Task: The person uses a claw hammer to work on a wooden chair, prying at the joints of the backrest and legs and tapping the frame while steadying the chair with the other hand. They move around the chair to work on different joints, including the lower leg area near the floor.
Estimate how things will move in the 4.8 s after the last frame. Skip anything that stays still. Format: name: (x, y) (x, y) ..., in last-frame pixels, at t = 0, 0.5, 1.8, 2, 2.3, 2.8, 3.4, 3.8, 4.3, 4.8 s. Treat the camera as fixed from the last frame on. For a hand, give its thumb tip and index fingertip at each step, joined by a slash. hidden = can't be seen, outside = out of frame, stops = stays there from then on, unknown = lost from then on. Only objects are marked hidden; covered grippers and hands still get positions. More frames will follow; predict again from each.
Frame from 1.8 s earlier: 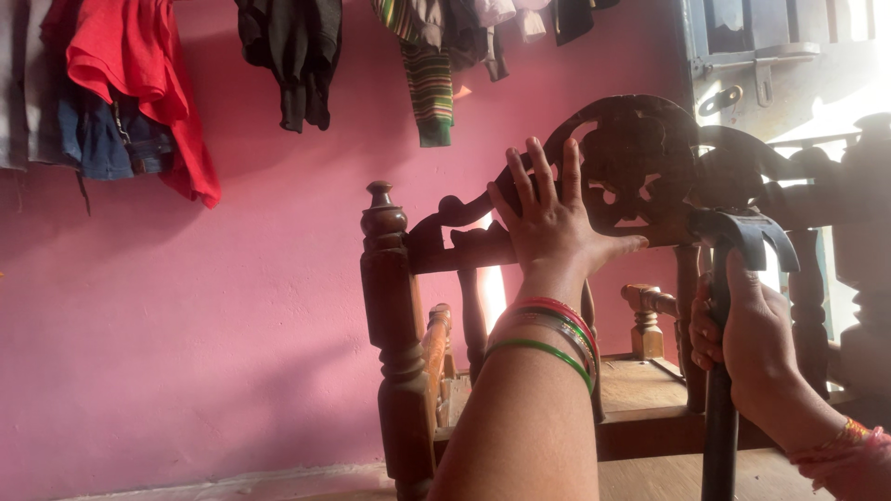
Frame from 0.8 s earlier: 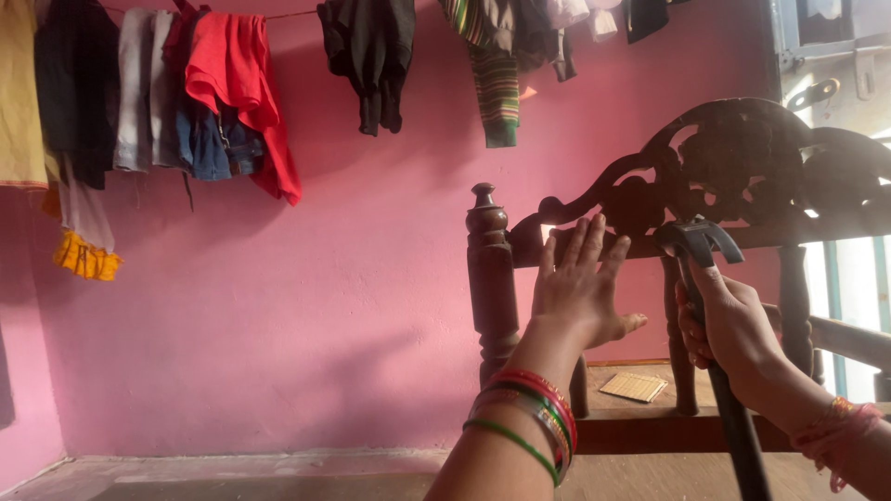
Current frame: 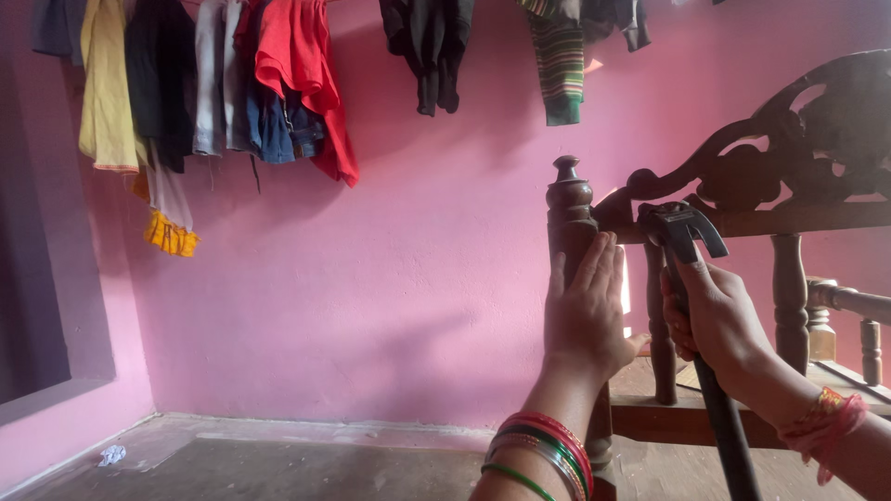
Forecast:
black claw hammer: (693, 313) (680, 316) (639, 287) (632, 281) (638, 273) (630, 274) (625, 278) (616, 276) (614, 276) (621, 288)
left hand: (651, 334)/(617, 246) (647, 276)/(667, 283) (639, 281)/(642, 298) (634, 280)/(640, 298) (640, 274)/(642, 288) (628, 272)/(634, 284) (624, 277)/(630, 287) (614, 276)/(628, 291) (613, 276)/(621, 284) (619, 281)/(626, 293)
right hand: (685, 247)/(670, 292) (685, 238)/(651, 274) (702, 270)/(706, 194) (706, 277)/(720, 193) (705, 274)/(722, 195) (712, 270)/(726, 197) stops

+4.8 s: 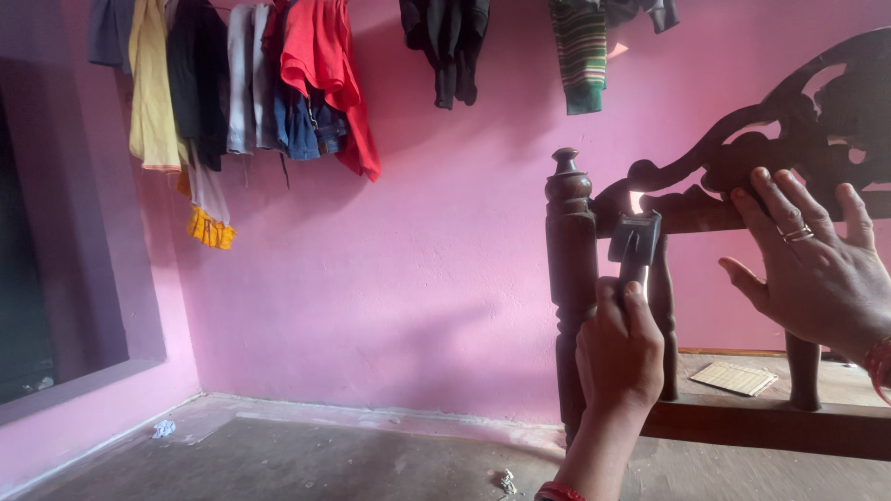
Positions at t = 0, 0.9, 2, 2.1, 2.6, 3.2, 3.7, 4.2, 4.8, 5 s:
black claw hammer: (631, 285) (629, 277) (642, 284) (640, 285) (637, 279) (634, 282) (632, 283) (633, 287) (574, 299) (575, 297)
left hand: (628, 279)/(638, 290) (629, 273)/(635, 284) (641, 285)/(645, 294) (643, 284)/(645, 294) (638, 281)/(642, 289) (635, 281)/(640, 294) (631, 283)/(631, 287) (632, 287)/(638, 297) (578, 301)/(583, 302) (578, 296)/(584, 293)

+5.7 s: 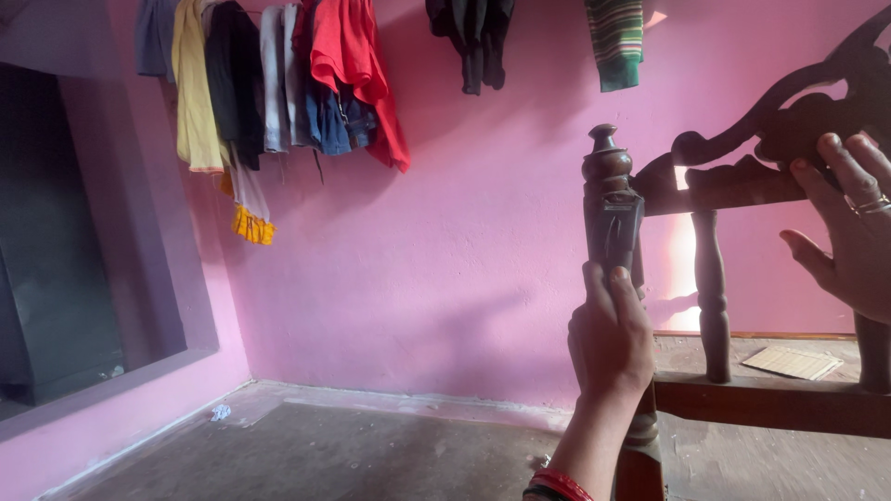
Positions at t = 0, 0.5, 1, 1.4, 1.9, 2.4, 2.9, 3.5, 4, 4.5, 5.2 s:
black claw hammer: (613, 273) (593, 317) (605, 315) (595, 321) (600, 325) (602, 334) (600, 340) (612, 345) (607, 365) (631, 383) (603, 393)
left hand: (616, 276)/(619, 276) (593, 315)/(597, 312) (602, 314)/(606, 314) (596, 322)/(597, 320) (596, 327)/(602, 325) (600, 332)/(607, 328) (600, 347)/(604, 339) (612, 349)/(616, 343) (610, 366)/(614, 358) (633, 386)/(626, 369) (609, 393)/(612, 389)

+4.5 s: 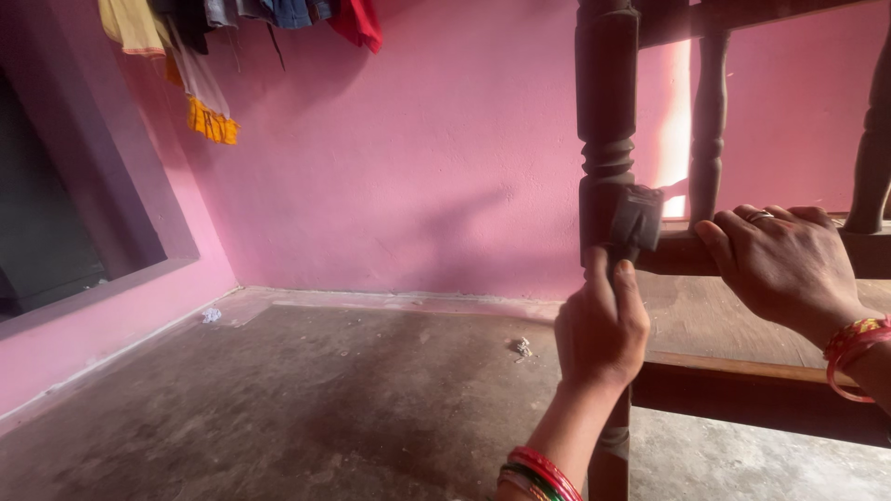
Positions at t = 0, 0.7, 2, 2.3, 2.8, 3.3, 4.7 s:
black claw hammer: (620, 263) (589, 277) (581, 326) (590, 333) (597, 332) (575, 347) (592, 378)
left hand: (622, 264)/(615, 251) (596, 275)/(599, 273) (588, 327)/(592, 328) (595, 334)/(596, 330) (603, 342)/(605, 340) (580, 349)/(585, 350) (598, 380)/(599, 381)
right hand: (708, 228)/(724, 244) (705, 230)/(719, 242) (661, 255)/(661, 216) (653, 257)/(657, 213) (655, 265)/(655, 212) (674, 268)/(659, 208) (672, 360)/(680, 329)

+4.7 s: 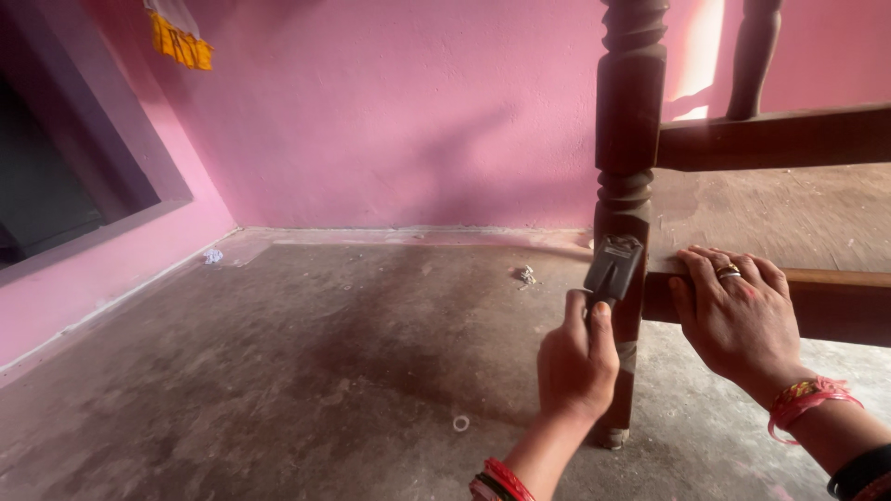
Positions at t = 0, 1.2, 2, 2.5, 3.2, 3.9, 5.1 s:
black claw hammer: (596, 303) (601, 314) (603, 314) (589, 312) (597, 318) (581, 320) (568, 348)
left hand: (602, 303)/(603, 306) (604, 313)/(603, 318) (606, 316)/(601, 317) (592, 317)/(589, 318) (599, 318)/(599, 318) (588, 318)/(589, 330) (599, 323)/(590, 329)
right hand: (679, 282)/(689, 251) (681, 279)/(692, 250) (683, 276)/(704, 264) (682, 273)/(705, 263) (685, 278)/(706, 263) (683, 282)/(705, 265) (678, 281)/(697, 265)

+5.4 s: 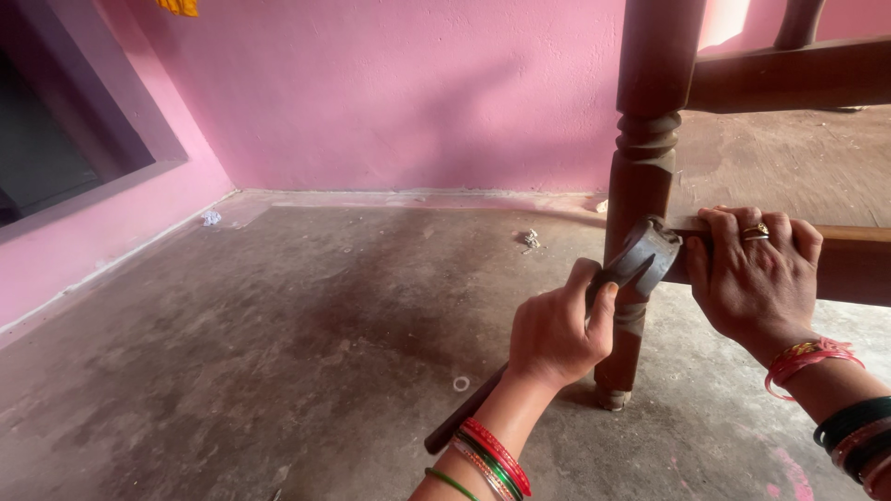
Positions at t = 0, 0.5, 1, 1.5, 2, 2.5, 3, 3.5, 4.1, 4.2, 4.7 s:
black claw hammer: (575, 313) (586, 316) (584, 310) (676, 263) (727, 307) (729, 321) (731, 316) (729, 318) (709, 337) (721, 332) (724, 322)
left hand: (606, 283)/(596, 287) (653, 284)/(636, 273) (648, 278)/(631, 280) (675, 245)/(673, 263) (631, 173)/(609, 162) (669, 199)/(638, 203) (688, 186)/(644, 199) (687, 194)/(634, 190) (688, 195)/(641, 187) (687, 197)/(642, 187) (683, 198)/(652, 190)
right hand: (697, 243)/(720, 226) (701, 261)/(713, 219) (700, 263)/(712, 212) (704, 250)/(670, 258) (751, 223)/(718, 256) (749, 218)/(722, 259) (776, 227)/(733, 260) (779, 223)/(736, 257) (773, 250)/(721, 279) (770, 247)/(719, 279) (776, 242)/(721, 276)

